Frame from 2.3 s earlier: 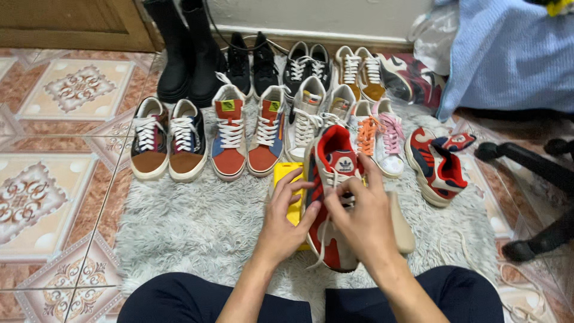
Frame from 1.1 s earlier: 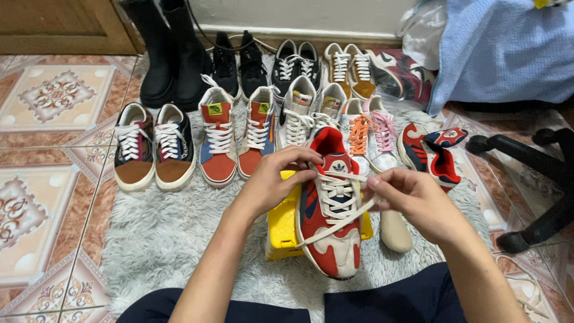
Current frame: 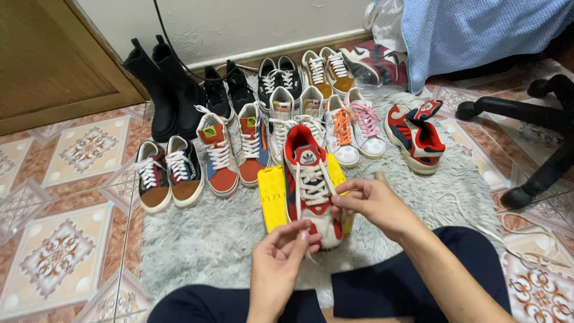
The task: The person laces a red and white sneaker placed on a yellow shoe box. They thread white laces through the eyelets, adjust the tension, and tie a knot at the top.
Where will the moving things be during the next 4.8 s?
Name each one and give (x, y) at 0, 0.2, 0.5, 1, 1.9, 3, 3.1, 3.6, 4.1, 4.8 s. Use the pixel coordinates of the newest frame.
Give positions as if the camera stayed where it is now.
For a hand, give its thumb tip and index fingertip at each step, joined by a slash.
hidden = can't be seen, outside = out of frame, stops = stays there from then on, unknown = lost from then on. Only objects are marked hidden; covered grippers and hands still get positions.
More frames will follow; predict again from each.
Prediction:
white shoelace: (314, 187) (318, 202) (320, 211) (321, 213) (317, 200) (316, 206) (317, 200) (313, 180) stops
left hand: (307, 234)/(308, 224) (318, 256)/(313, 239) (322, 272)/(332, 268) (340, 304)/(343, 302) (335, 294)/(344, 300) (351, 285)/(366, 290) (362, 284)/(365, 288) (305, 167)/(300, 164) (298, 163)/(297, 161) (300, 166)/(296, 142)
right hand: (334, 200)/(334, 195) (337, 232)/(329, 231) (348, 272)/(343, 260) (349, 286)/(344, 274) (350, 250)/(351, 234) (302, 191)/(312, 183) (304, 183)/(311, 186) (317, 144)/(316, 145) (319, 140)/(317, 143) (325, 137)/(323, 142)

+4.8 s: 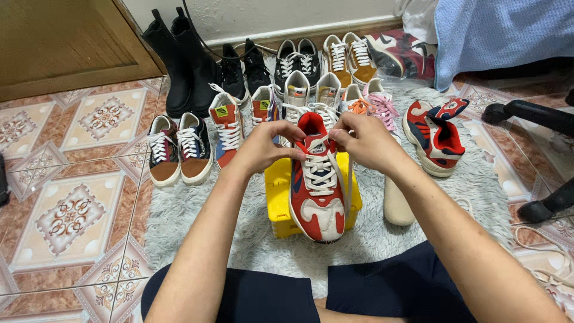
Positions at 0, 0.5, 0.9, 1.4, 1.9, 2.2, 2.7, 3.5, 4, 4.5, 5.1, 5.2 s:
white shoelace: (321, 172) (321, 171) (321, 170) (315, 178) (315, 184) (318, 192) (317, 195) (323, 211) (319, 189) (314, 174) stops
left hand: (306, 158)/(305, 133) (306, 156)/(306, 133) (302, 155)/(305, 132) (294, 140)/(292, 148) (299, 222)/(315, 234) (307, 247)/(323, 248) (320, 287)/(322, 291) (332, 317)/(336, 316) (308, 300)/(303, 299) (303, 165)/(307, 149) (300, 166)/(299, 154) (305, 164)/(303, 158)
right hand: (335, 131)/(333, 136) (338, 128)/(335, 134) (336, 129)/(336, 134) (321, 202)/(315, 199) (335, 185)/(343, 175) (339, 201)/(343, 216) (321, 224)/(341, 219) (345, 299)/(339, 302) (344, 291)/(349, 297) (321, 148)/(317, 152) (330, 140)/(326, 154) (331, 142)/(326, 156)

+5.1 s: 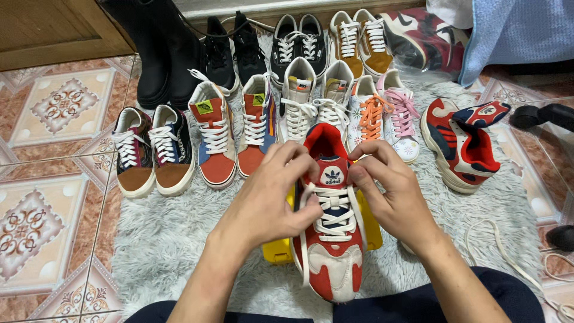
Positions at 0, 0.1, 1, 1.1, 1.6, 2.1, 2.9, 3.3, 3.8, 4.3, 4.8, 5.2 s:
left hand: (315, 202)/(313, 184) (322, 200)/(318, 189) (323, 190)/(325, 190) (322, 191)/(325, 191) (321, 202)/(321, 183) (323, 213)/(315, 188) (321, 218)/(324, 194) (335, 257)/(320, 213) (335, 256)/(316, 214) (335, 254)/(316, 218) (329, 238)/(319, 201) (332, 229)/(317, 206)
right hand: (357, 165)/(349, 182) (359, 169)/(349, 183) (363, 181)/(358, 172) (361, 180)/(358, 171) (344, 206)/(345, 199) (358, 200)/(354, 201) (362, 208)/(350, 207) (343, 245)/(345, 210) (347, 246)/(353, 214) (344, 245)/(355, 215) (361, 235)/(354, 205) (361, 231)/(357, 203)

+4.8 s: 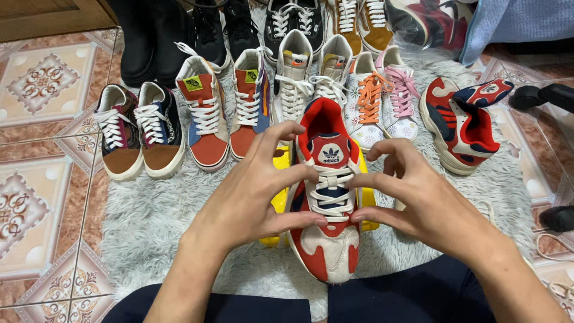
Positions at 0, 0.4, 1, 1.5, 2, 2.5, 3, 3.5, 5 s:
red and white Adidas sneaker: (326, 191) (327, 191) (327, 191) (325, 193) (324, 193) (326, 192) (331, 201) (335, 205) (330, 205)
white shoelace: (332, 193) (332, 193) (332, 192) (331, 191) (329, 192) (330, 192) (334, 185) (330, 192) (363, 157)
left hand: (324, 221)/(313, 182) (327, 212)/(312, 188) (322, 198)/(316, 170) (324, 189)/(318, 155) (319, 193)/(302, 159) (327, 192)/(326, 162) (327, 183)/(311, 140) (359, 289)/(371, 311) (297, 210)/(304, 182)
right hand: (357, 217)/(351, 186) (357, 214)/(353, 185) (354, 209)/(351, 172) (362, 196)/(368, 155) (349, 209)/(354, 154) (351, 198)/(359, 193) (411, 155)/(387, 161) (371, 299)/(348, 295) outside/(538, 23)

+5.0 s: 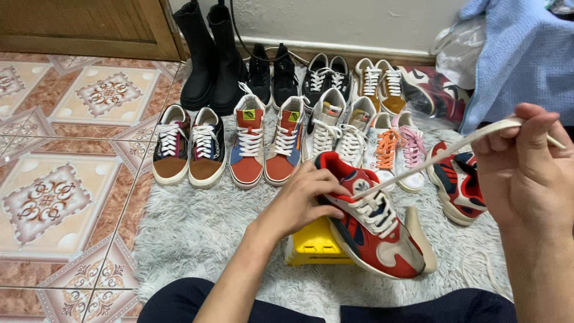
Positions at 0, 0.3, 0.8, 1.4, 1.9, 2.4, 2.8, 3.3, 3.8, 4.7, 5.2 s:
red and white Adidas sneaker: (370, 218) (370, 219) (372, 218) (370, 228) (354, 242) (361, 245) (371, 245) (374, 245) (358, 204) (357, 190) (343, 189)
white shoelace: (395, 187) (374, 207) (375, 215) (398, 203) (377, 210) (373, 216) (369, 218) (362, 219) (387, 199) (365, 182) (349, 180)
left hand: (344, 218)/(350, 197) (342, 213)/(344, 202) (341, 210)/(340, 205) (359, 235)/(349, 206) (369, 241)/(342, 213) (377, 213)/(374, 199) (384, 237)/(393, 209) (401, 232)/(389, 195) (361, 222)/(402, 184) (361, 207)/(367, 200) (353, 201)/(355, 203)
right hand: (545, 114)/(521, 111) (465, 161)/(439, 167) (391, 236)/(371, 214) (564, 134)/(570, 126) (529, 169)/(530, 164) (548, 181)/(543, 176) (513, 163)/(518, 159) (485, 177)/(491, 174) (480, 183)/(495, 193) (385, 194)/(383, 170) (371, 197)/(363, 181)

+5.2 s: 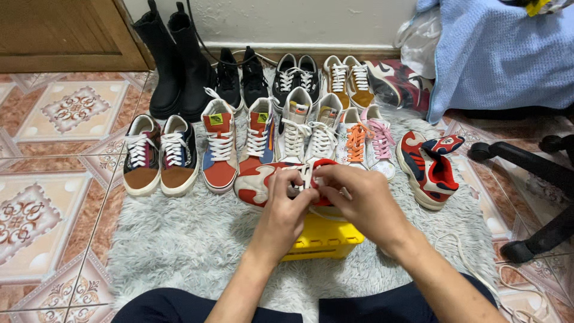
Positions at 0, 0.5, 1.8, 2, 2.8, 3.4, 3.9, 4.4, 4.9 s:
white shoelace: (303, 177) (303, 177) (297, 178) (299, 177) (304, 182) (304, 182) (307, 183) (314, 182) (313, 192)
left hand: (310, 197)/(312, 199) (309, 200)/(312, 200) (304, 200)/(309, 197) (311, 201)/(309, 196) (316, 205)/(312, 201) (317, 205)/(313, 206) (315, 209)/(310, 207) (325, 209)/(322, 204) (321, 227)/(317, 222)
right hand: (323, 191)/(313, 177) (322, 194)/(320, 178) (323, 192)/(326, 183) (318, 194)/(330, 180) (315, 197)/(325, 185) (332, 202)/(336, 194) (325, 200)/(326, 185) (337, 213)/(332, 195) (332, 227)/(338, 168)

